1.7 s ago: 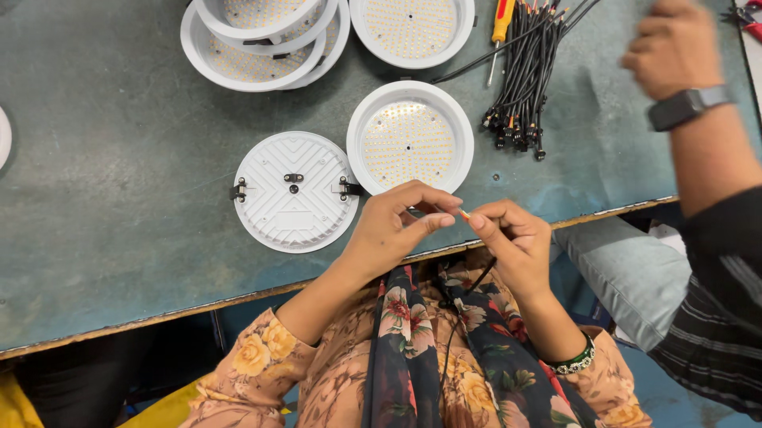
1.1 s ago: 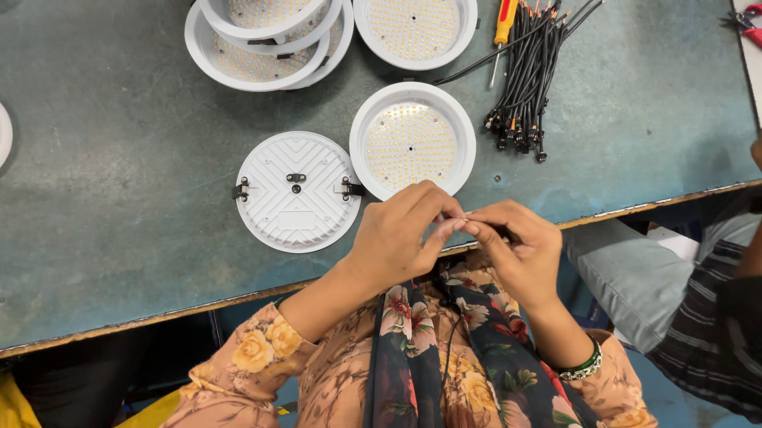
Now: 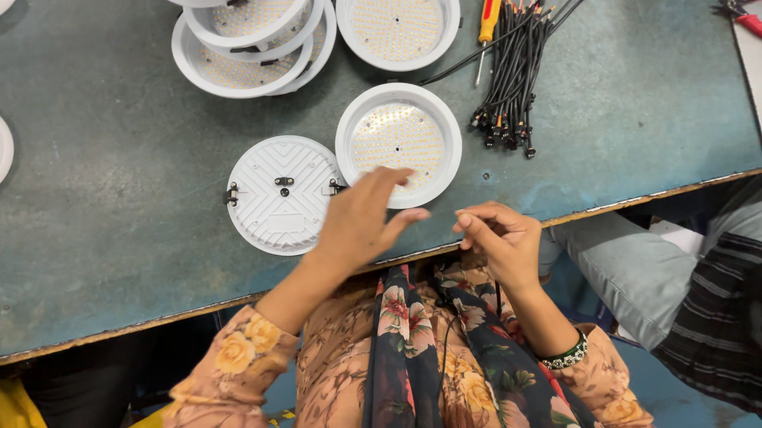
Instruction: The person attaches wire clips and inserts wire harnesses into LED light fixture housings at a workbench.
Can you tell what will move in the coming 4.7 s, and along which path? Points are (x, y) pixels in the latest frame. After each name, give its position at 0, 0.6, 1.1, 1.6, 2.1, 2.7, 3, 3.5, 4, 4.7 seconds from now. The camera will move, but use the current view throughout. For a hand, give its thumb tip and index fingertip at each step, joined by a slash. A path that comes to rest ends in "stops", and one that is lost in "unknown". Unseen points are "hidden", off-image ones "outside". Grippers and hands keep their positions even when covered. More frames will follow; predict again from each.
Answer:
white round LED light housing: (398, 144) (417, 139) (440, 174) (440, 177) (443, 176) (496, 221) (495, 219) (504, 223) (494, 212) (459, 195)
short black wire harness: (494, 264) (494, 240) (495, 213) (486, 210) (471, 196) hidden hidden hidden hidden hidden
left hand: (423, 214)/(407, 176) (402, 166)/(384, 146) (423, 194)/(397, 177) (430, 198)/(404, 180) (441, 212)/(411, 186) (466, 290)/(455, 297) (467, 292)/(460, 294) (464, 294)/(459, 295) (466, 288)/(462, 284) (447, 211)/(464, 193)
right hand: (465, 217)/(460, 213) (498, 202)/(494, 198) (472, 197)/(476, 190) (471, 202)/(478, 195) (471, 205)/(472, 196) (498, 242)/(500, 227) (498, 240)/(500, 225) (492, 239)/(492, 225) (488, 233)/(487, 219) (475, 191)/(463, 182)

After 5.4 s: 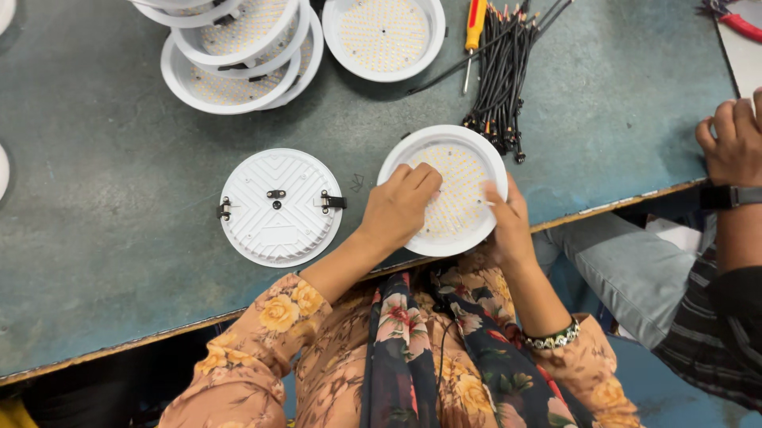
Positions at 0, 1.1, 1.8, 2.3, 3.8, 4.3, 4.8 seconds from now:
white round LED light housing: (442, 190) (439, 201) (433, 175) (443, 179) (446, 203) (437, 197) (444, 198)
left hand: (433, 194)/(433, 188) (432, 202)/(426, 197) (409, 168)/(410, 167) (410, 173)/(409, 165) (443, 204)/(439, 196) (439, 198)/(433, 192) (433, 208)/(439, 180)
right hand: (486, 189)/(482, 168) (481, 197)/(465, 188) (440, 190)/(442, 181) (437, 182)/(442, 173) (467, 201)/(458, 186) (479, 204)/(484, 169) (482, 206)/(482, 169)

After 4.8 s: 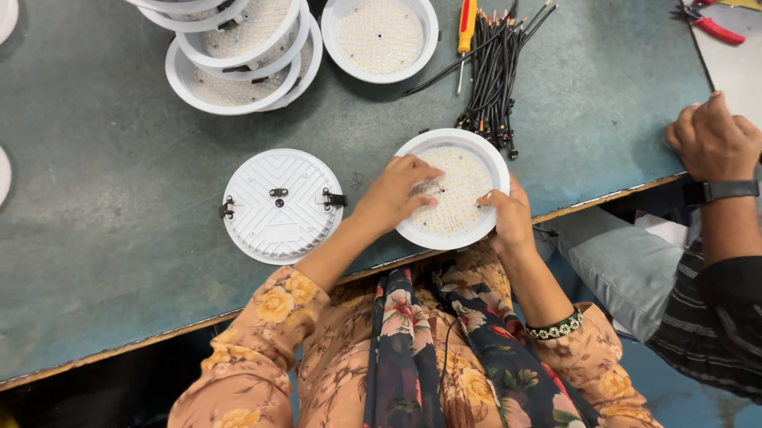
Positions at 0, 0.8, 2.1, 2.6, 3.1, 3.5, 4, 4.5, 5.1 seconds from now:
white round LED light housing: (448, 189) (453, 191) (753, 105) stops
white round LED light housing: (380, 32) (380, 32) (380, 32) (386, 29) (369, 142) (346, 164) (345, 169) (366, 184) (383, 184)
short black wire harness: (460, 61) (460, 61) (460, 61) (460, 61) (460, 61) (449, 53) (454, 53) (506, 180) (495, 197)
left hand: (435, 203)/(440, 175) (447, 191)/(443, 184) (398, 167)/(398, 144) (389, 65)/(391, 52) (349, 155)/(339, 132) (329, 176)/(320, 153) (335, 177)/(325, 154) (356, 182)/(344, 165) (367, 193)/(352, 169)
right hand: (482, 200)/(481, 165) (488, 198)/(479, 176) (522, 180)/(531, 163) (486, 191)/(487, 181) (492, 169)/(482, 163) (464, 45)/(456, 37) (433, 58)/(434, 51) (508, 129)/(495, 114) (461, 189)/(457, 178)

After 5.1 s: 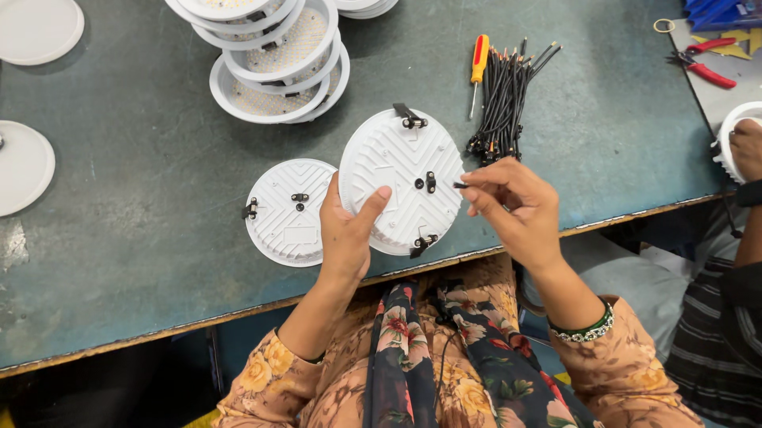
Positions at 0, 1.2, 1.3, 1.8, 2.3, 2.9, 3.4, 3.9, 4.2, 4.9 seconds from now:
white round LED light housing: (401, 181) (407, 182) (409, 182) (401, 180) (386, 178) (408, 184) (407, 183) (414, 181) (415, 177) (456, 206)
short black wire harness: (500, 200) (483, 196) (481, 196) (479, 211) (530, 173) (474, 199) (483, 192) (482, 196) (486, 201) (479, 209)
left hand: (385, 191)/(373, 170) (396, 200)/(384, 175) (398, 201)/(386, 174) (389, 197)/(374, 168) (367, 196)/(349, 168) (397, 204)/(384, 183) (405, 211)/(390, 187) (418, 220)/(402, 196) (425, 222)/(407, 198) (439, 265)/(451, 257)
right hand: (470, 192)/(467, 182) (462, 199)/(464, 189) (459, 197)/(462, 188) (480, 180)/(471, 167) (557, 136)/(546, 121) (441, 203)/(444, 193) (445, 206)/(444, 195) (449, 206)/(455, 198) (449, 207)/(452, 200) (491, 210)/(458, 195)

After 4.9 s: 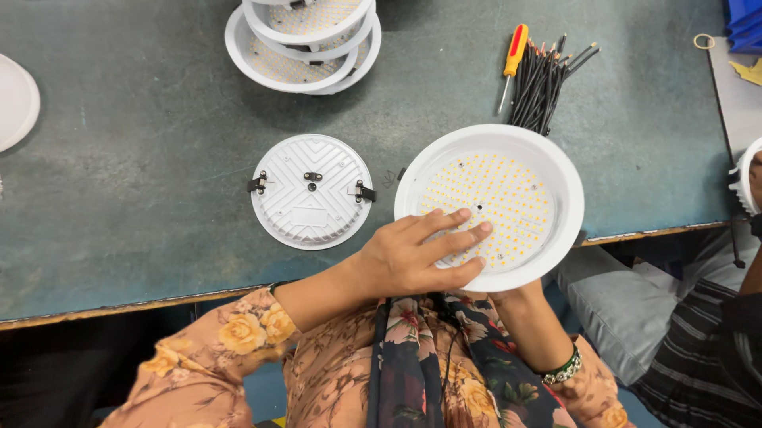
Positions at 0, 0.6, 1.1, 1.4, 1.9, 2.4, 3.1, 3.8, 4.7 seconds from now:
white round LED light housing: (489, 207) (468, 179) (492, 216) (497, 214) (516, 236) (522, 228) (519, 241) (518, 237) (515, 231)
short black wire harness: (512, 217) (491, 218) hidden hidden hidden hidden hidden hidden hidden
left hand: (460, 265)/(476, 260) (454, 237)/(461, 217) (468, 273)/(484, 271) (483, 280)/(501, 269) (470, 288)/(480, 298) (483, 298)/(484, 295) (471, 299)/(480, 303) (488, 298)/(493, 300) (472, 299)/(477, 291)
right hand: (513, 210)/(478, 189) (473, 208)/(486, 195) (531, 221)/(500, 196) (504, 220)/(463, 206) unknown

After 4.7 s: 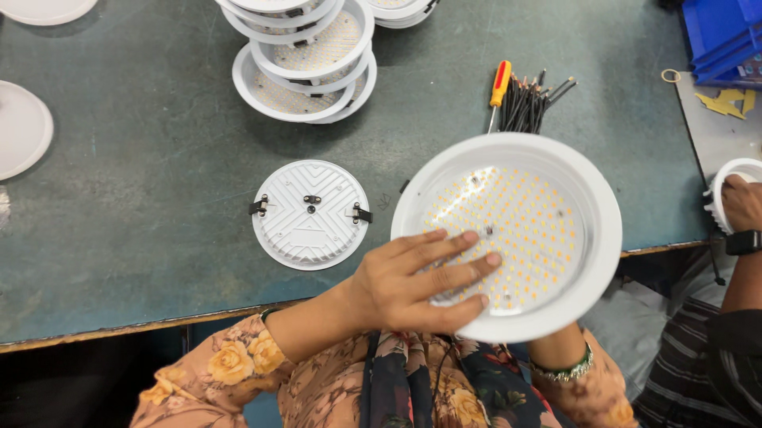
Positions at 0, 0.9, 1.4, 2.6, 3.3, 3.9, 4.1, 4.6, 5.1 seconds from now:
white round LED light housing: (506, 238) (495, 233) (487, 234) (473, 217) (477, 216) (469, 222) (458, 227) (439, 223) (437, 222)
short black wire harness: hidden (475, 226) (471, 220) (467, 214) (469, 215) (464, 223) (457, 228) (436, 219) (443, 220)
left hand: (469, 302)/(474, 293) (473, 298)/(483, 294) (464, 296)/(478, 290) (458, 222)/(460, 209) (448, 216)/(451, 201) (446, 233)/(446, 214) (439, 240)/(445, 212) (465, 216)/(469, 134) (443, 217)/(438, 207)

